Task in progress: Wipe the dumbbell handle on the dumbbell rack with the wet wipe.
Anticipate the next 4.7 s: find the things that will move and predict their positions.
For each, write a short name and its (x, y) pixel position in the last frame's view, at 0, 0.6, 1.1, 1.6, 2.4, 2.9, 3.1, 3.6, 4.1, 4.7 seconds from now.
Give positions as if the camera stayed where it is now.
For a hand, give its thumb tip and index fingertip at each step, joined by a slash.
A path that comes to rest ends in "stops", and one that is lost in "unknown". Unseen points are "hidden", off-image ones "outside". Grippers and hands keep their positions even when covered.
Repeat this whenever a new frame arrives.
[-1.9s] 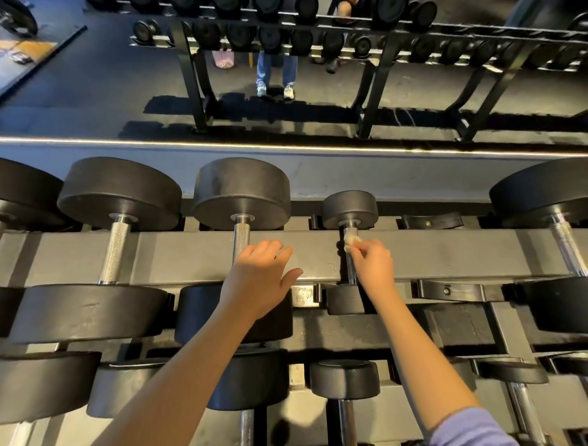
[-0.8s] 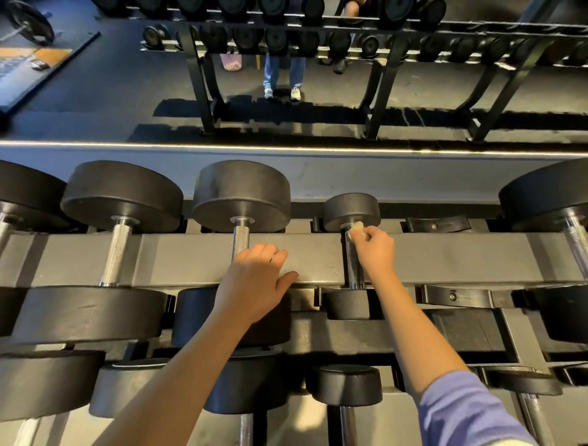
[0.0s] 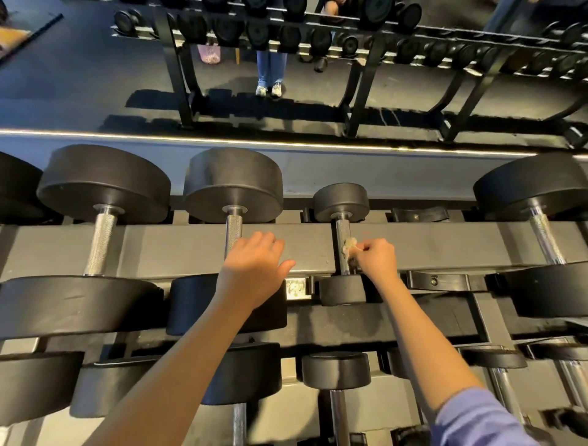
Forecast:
crumpled white wet wipe: (349, 247) (353, 247) (336, 246) (341, 245) (341, 245) (344, 266) (329, 265) (175, 247) (69, 250) (94, 256)
left hand: (289, 262)/(274, 257) (338, 251)/(337, 243) (334, 237)/(334, 245) (342, 239)/(343, 256) (339, 237)/(340, 240) (339, 266)/(335, 272) (322, 258)/(322, 260) (172, 231)/(173, 239) (63, 238)/(57, 249) (90, 254)/(88, 255)
right hand: (355, 251)/(356, 260) (355, 246)/(351, 252) (363, 258)/(363, 247) (365, 257)/(362, 245) (365, 257)/(360, 248) (363, 258)/(357, 250) (352, 257)/(348, 250) (226, 265)/(218, 265) (72, 274)/(106, 272) (67, 262)/(94, 277)

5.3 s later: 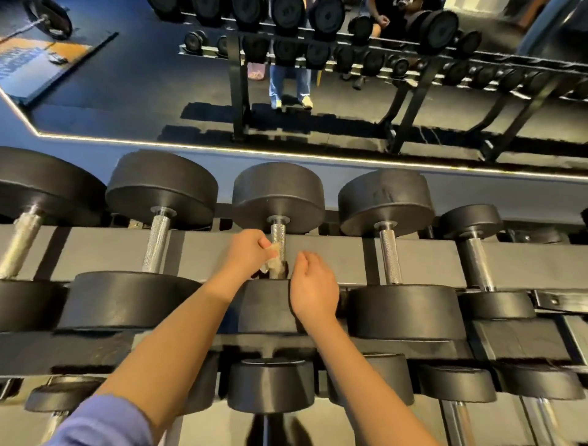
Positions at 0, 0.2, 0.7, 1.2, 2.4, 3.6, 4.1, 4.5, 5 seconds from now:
crumpled white wet wipe: (273, 257) (276, 251) (274, 250) (278, 234) (273, 267) (286, 227) (283, 222) (282, 250) (281, 245)
left hand: (270, 249)/(267, 253) (273, 243)/(269, 247) (276, 243)/(270, 245) (277, 226)/(272, 233) (277, 272)/(266, 270) (255, 201)/(258, 182) stops
right hand: (303, 254)/(297, 257) (304, 253)/(301, 250) (304, 254)/(300, 253) (303, 254)/(298, 256) (304, 256)/(304, 253) (287, 233)/(283, 243) (285, 226)/(281, 235) (280, 253)/(283, 261) (285, 252)/(285, 255)

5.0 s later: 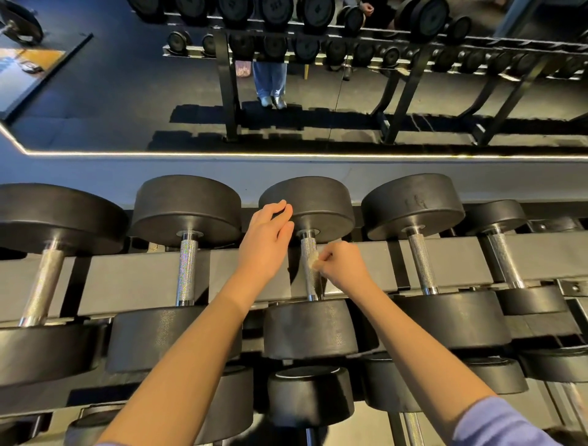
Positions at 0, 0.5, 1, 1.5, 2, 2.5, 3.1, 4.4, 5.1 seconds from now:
crumpled white wet wipe: (314, 260) (320, 272) (363, 349) outside (323, 442) (317, 420) (317, 432) outside outside
left hand: (287, 219)/(288, 199) (292, 229)/(289, 207) (286, 393)/(296, 385) (302, 441)/(299, 400) (297, 437)/(297, 405) (295, 437)/(298, 406) (296, 437)/(296, 408) (304, 445)/(305, 445) (311, 436)/(313, 443)
right hand: (319, 266)/(320, 269) (323, 275)/(325, 273) (359, 350)/(364, 349) outside (328, 444)/(327, 436) (314, 420)/(315, 422) (316, 435)/(318, 431) outside outside

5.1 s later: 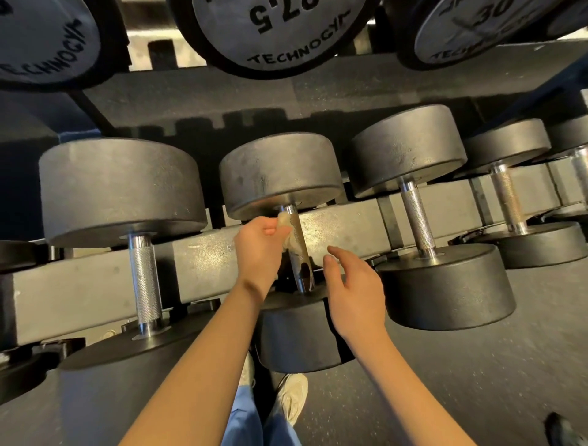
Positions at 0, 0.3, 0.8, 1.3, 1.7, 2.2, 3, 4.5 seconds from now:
crumpled white wet wipe: (288, 233) (293, 259) (294, 277) (164, 278) (137, 267) (143, 275) (136, 282) (148, 284)
left hand: (288, 223)/(291, 225) (292, 248)/(291, 250) (294, 266)/(287, 273) (167, 278)/(157, 282) (133, 261)/(133, 266) (138, 268)/(134, 279) (136, 274)/(131, 279) (74, 238)/(69, 202)
right hand: (328, 257)/(324, 245) (329, 258)/(323, 246) (327, 258)/(322, 253) (244, 289)/(239, 283) (142, 303)/(148, 307) (144, 303)/(156, 292) (161, 301)/(164, 292) (150, 273)/(148, 275)

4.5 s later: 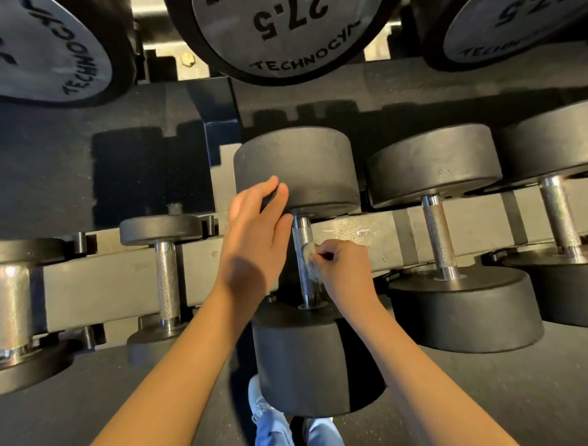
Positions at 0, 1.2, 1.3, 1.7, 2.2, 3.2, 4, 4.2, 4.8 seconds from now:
crumpled white wet wipe: (311, 260) (313, 265) (316, 278) (329, 279) (375, 85) outside outside outside outside
left hand: (283, 214)/(277, 183) (284, 213)/(281, 180) (285, 212)/(282, 180) (294, 221)/(283, 182) outside outside outside outside outside
right hand: (314, 251)/(310, 253) (309, 266)/(316, 272) (310, 280)/(320, 285) (326, 267)/(327, 272) (376, 72)/(377, 90) outside outside outside outside

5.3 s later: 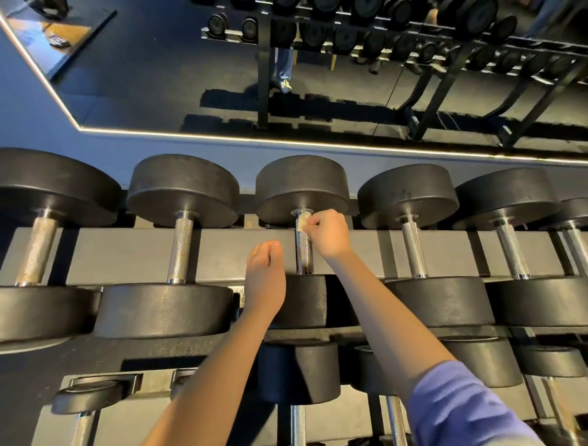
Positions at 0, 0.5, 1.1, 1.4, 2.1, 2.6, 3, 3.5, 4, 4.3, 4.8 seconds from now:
crumpled white wet wipe: (304, 222) (304, 230) (308, 252) (304, 249) (302, 251) (300, 256) (302, 249) (303, 247) (302, 238) (301, 248) (218, 250)
left hand: (274, 242)/(282, 239) (275, 243)/(283, 240) (282, 247)/(286, 241) (302, 239)/(305, 233) (301, 240)/(300, 243) (298, 252)/(297, 252) (301, 241)/(298, 242) (301, 241)/(298, 243) (297, 228)/(298, 233) (300, 237)/(298, 242) (222, 234)/(217, 240)
right hand: (314, 230)/(321, 230) (314, 237)/(319, 242) (315, 253)/(315, 255) (308, 245)/(302, 248) (330, 244)/(318, 249) (338, 247)/(327, 254) (341, 246)/(330, 252) (336, 247)/(326, 251) (317, 276)/(320, 269) (332, 250)/(324, 257) (271, 261)/(268, 272)

